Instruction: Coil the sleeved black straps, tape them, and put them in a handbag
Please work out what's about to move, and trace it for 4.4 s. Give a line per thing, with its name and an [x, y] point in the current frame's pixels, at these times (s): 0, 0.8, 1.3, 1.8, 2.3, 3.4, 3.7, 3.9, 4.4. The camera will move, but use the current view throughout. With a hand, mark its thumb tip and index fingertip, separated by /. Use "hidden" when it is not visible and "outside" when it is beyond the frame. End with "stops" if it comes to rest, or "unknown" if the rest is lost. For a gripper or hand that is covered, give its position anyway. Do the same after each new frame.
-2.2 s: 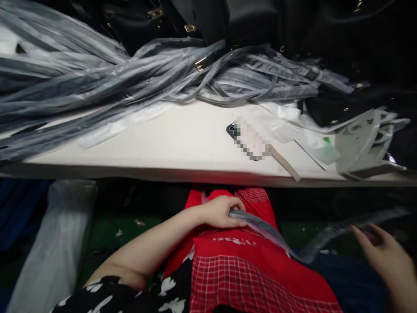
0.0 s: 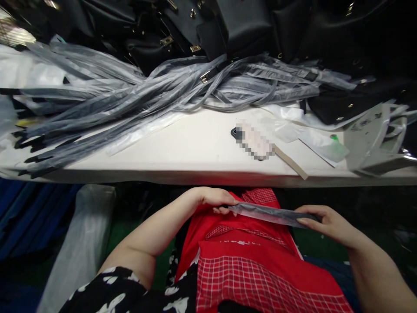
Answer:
black strap in clear plastic sleeve: [270, 215] [288, 180] [292, 212] [287, 211] [291, 197] [298, 218] [286, 208] [283, 200] [282, 175]
tan and white paper strip: [289, 162] [289, 162] [289, 162] [289, 162] [289, 162] [287, 159] [288, 150] [293, 149] [298, 151]
left hand: [242, 204]/[235, 217] [267, 152]/[281, 154] [276, 209]/[280, 219] [278, 207]/[280, 223] [286, 192]/[294, 206] [306, 215]/[287, 237] [291, 201]/[277, 225] [285, 192]/[277, 215] [292, 176]/[297, 172]
right hand: [298, 220]/[293, 217] [291, 209]/[279, 213] [302, 202]/[292, 211] [290, 204]/[287, 213] [289, 218]/[278, 195] [296, 166]/[297, 157] [304, 154]/[299, 151] [304, 157]/[307, 147] [282, 218]/[268, 227]

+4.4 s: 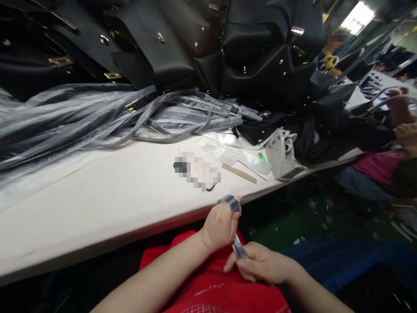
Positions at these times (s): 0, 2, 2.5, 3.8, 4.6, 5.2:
black strap in clear plastic sleeve: [231, 209] [251, 222] [236, 201] [222, 240] [226, 228] [231, 255]
left hand: [237, 211]/[241, 201] [266, 238]/[248, 226] [224, 185]/[240, 206] [204, 189]/[210, 188] [219, 208]/[234, 237] [233, 242]/[237, 233]
right hand: [239, 264]/[230, 277] [286, 252]/[274, 266] [268, 232]/[262, 227] [243, 293]/outside unknown

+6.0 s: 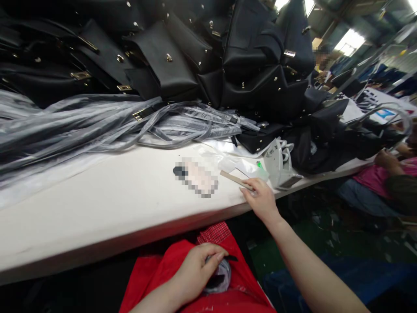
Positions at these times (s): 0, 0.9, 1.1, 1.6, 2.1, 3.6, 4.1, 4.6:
black strap in clear plastic sleeve: [220, 276] [217, 267] [216, 265] [215, 264] [214, 276] hidden hidden [224, 275]
tan and white paper strip: [236, 180] [233, 176] [238, 181] [227, 229] hidden hidden hidden [227, 256]
left hand: [223, 254]/[229, 259] [221, 246]/[227, 251] [221, 245]/[226, 250] [217, 236]/[226, 249] [218, 241]/[227, 255] unknown
right hand: [242, 191]/[241, 188] [239, 180]/[239, 182] [241, 181]/[241, 185] [236, 224]/[239, 229] [230, 281]/[235, 287] unknown

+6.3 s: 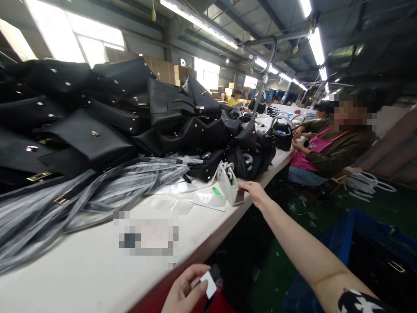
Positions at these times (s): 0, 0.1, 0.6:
black strap in clear plastic sleeve: [214, 280] [213, 280] [205, 262]
tan and white paper strip: [208, 283] [207, 284] [205, 266]
left hand: [209, 278]/[210, 272] [208, 278]/[210, 272] [207, 266]/[204, 258]
right hand: [239, 183]/[240, 186] [241, 185]/[241, 187] [222, 238]/[223, 243]

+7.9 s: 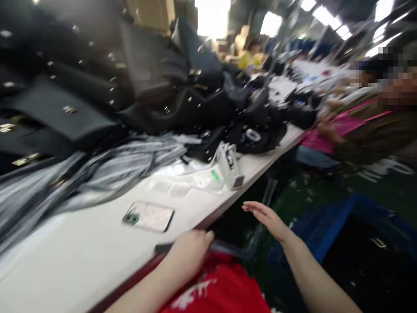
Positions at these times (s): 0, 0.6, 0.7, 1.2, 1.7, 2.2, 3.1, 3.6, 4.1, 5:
black strap in clear plastic sleeve: [238, 250] [212, 248] [214, 247] [211, 216] [231, 210] [218, 214] [241, 224] [214, 220] [222, 218] [207, 215]
left hand: [224, 242]/[223, 238] [197, 240]/[196, 263] [199, 246]/[196, 270] [205, 208]/[209, 208] [226, 216]/[226, 233] [212, 185]/[218, 190] [222, 214]/[219, 228] [218, 224]/[215, 216] [211, 199]/[222, 224] [207, 196]/[210, 217]
right hand: [252, 216]/[246, 209] [224, 249]/[226, 254] [225, 249]/[226, 252] [208, 239]/[208, 253] [231, 214]/[230, 208] [219, 234]/[215, 254] [234, 214]/[233, 217] [228, 251]/[225, 273] [223, 227]/[220, 217] [224, 209]/[224, 220]

